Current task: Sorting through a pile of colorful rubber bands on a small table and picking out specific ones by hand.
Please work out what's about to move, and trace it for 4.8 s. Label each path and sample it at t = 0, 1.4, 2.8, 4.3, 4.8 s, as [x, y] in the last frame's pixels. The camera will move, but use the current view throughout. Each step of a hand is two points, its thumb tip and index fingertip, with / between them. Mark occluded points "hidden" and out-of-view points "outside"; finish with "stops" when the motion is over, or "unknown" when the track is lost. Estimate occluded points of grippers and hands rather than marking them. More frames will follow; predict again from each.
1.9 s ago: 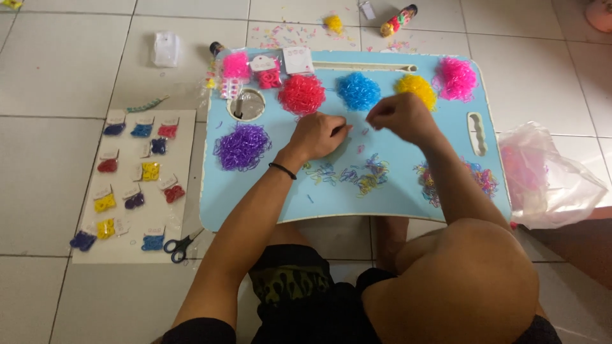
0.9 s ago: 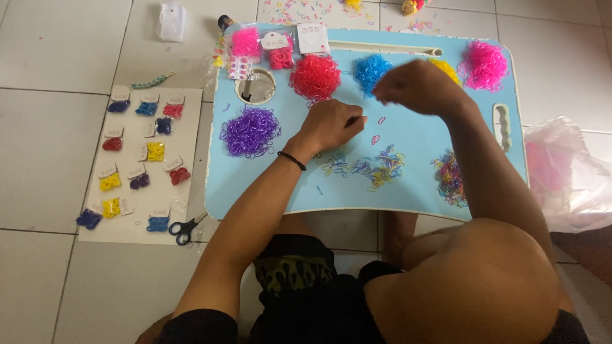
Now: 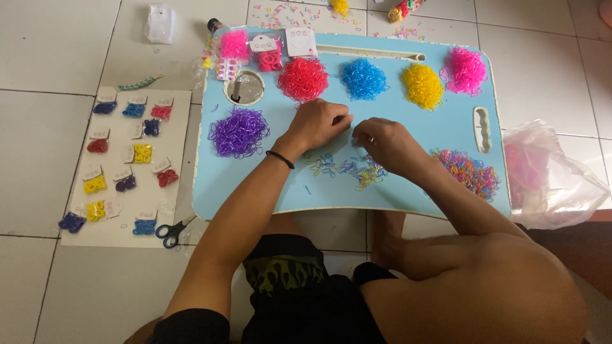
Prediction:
left hand: [352, 115]/[338, 126] [350, 122]/[343, 126] [292, 80]/[294, 93] [293, 80]/[296, 80] [347, 203]/[319, 148]
right hand: [362, 142]/[357, 139] [335, 74]/[333, 68] [374, 101]/[367, 114] stops

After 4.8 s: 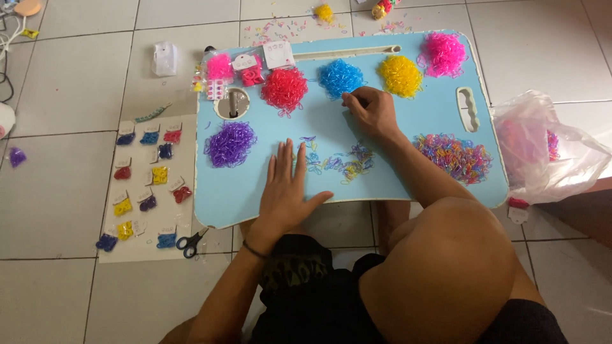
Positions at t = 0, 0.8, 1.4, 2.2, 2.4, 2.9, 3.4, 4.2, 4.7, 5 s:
small pile of mixed rubber bands: [337, 162] [331, 157] [331, 157] [331, 157] [331, 157] [311, 154] [329, 148] [329, 148] [328, 151] [340, 146]
large pile of mixed rubber bands: [452, 158] [452, 158] [452, 158] [452, 158] [452, 158] [452, 158] [436, 156] [443, 155] stops
left hand: [333, 192]/[302, 144] [401, 168]/[402, 147] [512, 186]/[457, 200] [320, 106]/[313, 137] [312, 102]/[312, 135] [292, 92]/[305, 124] [291, 87]/[303, 121] [296, 90]/[303, 121] [310, 100]/[315, 116] [346, 166]/[318, 122]
right hand: [346, 94]/[343, 107] [339, 105]/[350, 114] [333, 106]/[346, 126] [347, 96]/[346, 106] [353, 136]/[350, 108] [306, 168]/[305, 124] [413, 185]/[449, 123] [369, 170]/[387, 119] [336, 177]/[341, 119] [386, 134]/[370, 119]

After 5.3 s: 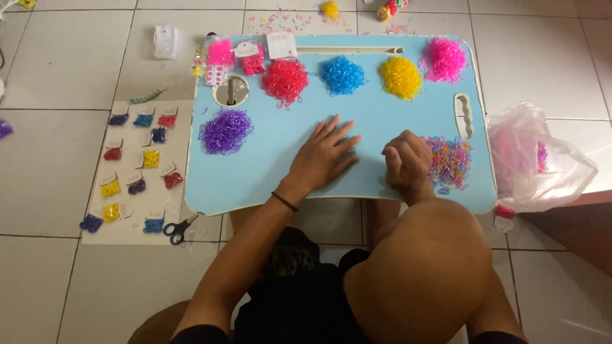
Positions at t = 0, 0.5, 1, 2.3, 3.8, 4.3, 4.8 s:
small pile of mixed rubber bands: [340, 151] [336, 143] [336, 143] [331, 144] [330, 142] [324, 139] [324, 139]
left hand: [359, 159]/[359, 138] [405, 147]/[417, 124] [353, 142]/[343, 110] [337, 131]/[347, 131] [345, 147]/[350, 142] [342, 131]/[347, 127] [343, 132]/[348, 131]
right hand: [392, 152]/[381, 152] [503, 97]/[457, 99] [481, 150]/[452, 157] [367, 152]/[359, 150] [373, 145]/[363, 140] [367, 143]/[357, 132] [365, 144]/[355, 131]

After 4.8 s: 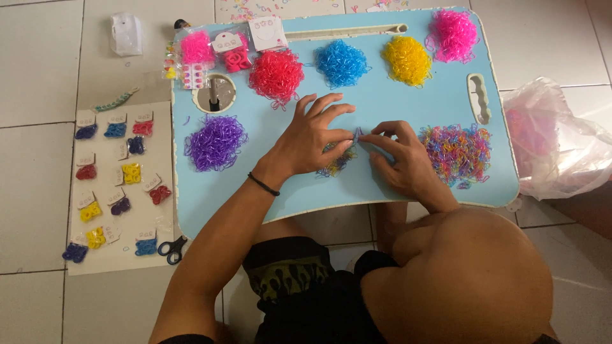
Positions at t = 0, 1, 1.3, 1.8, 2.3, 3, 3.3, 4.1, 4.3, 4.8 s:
few purple rubber bands: [359, 135] [362, 128] [356, 126] [345, 122] [334, 118] stops
left hand: [349, 141]/[353, 138] [355, 145]/[358, 131] [363, 155]/[367, 135] [340, 128]/[337, 124] [347, 137]/[339, 143] [344, 130]/[344, 131] [347, 135]/[338, 140] [344, 128]/[341, 129] [343, 126]/[341, 127] [342, 128]/[345, 124]
right hand: [375, 153]/[362, 139] [372, 148]/[364, 130] [381, 142]/[372, 125] [382, 143]/[373, 128] [364, 159]/[355, 143] [357, 163]/[350, 138] [352, 166]/[347, 139] [350, 169]/[344, 134] [348, 170]/[343, 137] [353, 167]/[350, 136]

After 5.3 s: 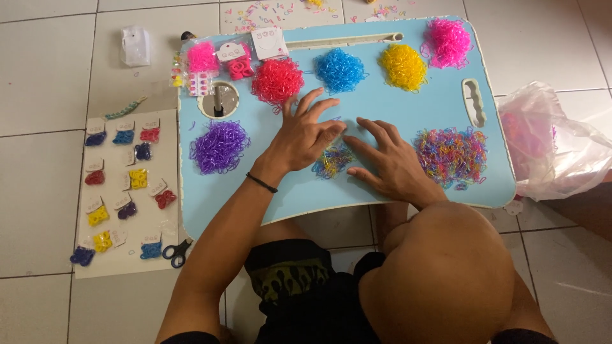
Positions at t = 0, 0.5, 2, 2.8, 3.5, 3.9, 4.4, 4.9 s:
left hand: [340, 128]/[342, 127] [340, 129]/[336, 141] [337, 128]/[334, 138] [340, 137]/[339, 143] [340, 135]/[336, 137] [341, 136]/[333, 144] stops
right hand: [348, 170]/[343, 139] [359, 160]/[353, 138] [357, 162]/[352, 137] [356, 166]/[350, 143] [349, 167]/[347, 140] [353, 169]/[347, 144] stops

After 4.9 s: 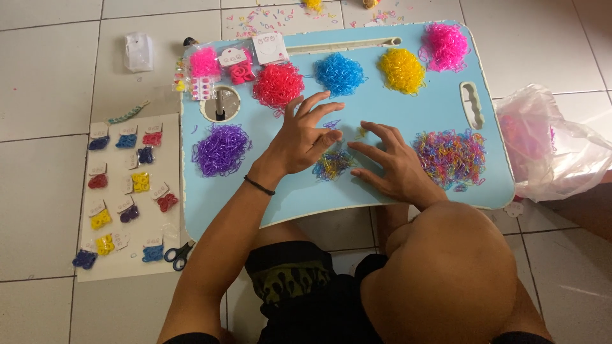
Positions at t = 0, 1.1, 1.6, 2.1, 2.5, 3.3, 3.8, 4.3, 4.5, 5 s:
left hand: [342, 134]/[333, 146] [341, 137]/[343, 136] [342, 142]/[326, 154] [344, 145]/[329, 156] [343, 144]/[331, 154] [344, 142]/[332, 151] [345, 146]/[333, 156] [343, 142]/[327, 152] [342, 143]/[329, 153] [340, 137]/[329, 145]
right hand: [353, 172]/[347, 146] [353, 171]/[351, 146] [349, 174]/[346, 147] [348, 181]/[343, 156] [349, 178]/[345, 148] [346, 181]/[341, 144] [349, 186]/[342, 159] [349, 183]/[343, 158] [346, 187]/[340, 160] [349, 179]/[343, 146]

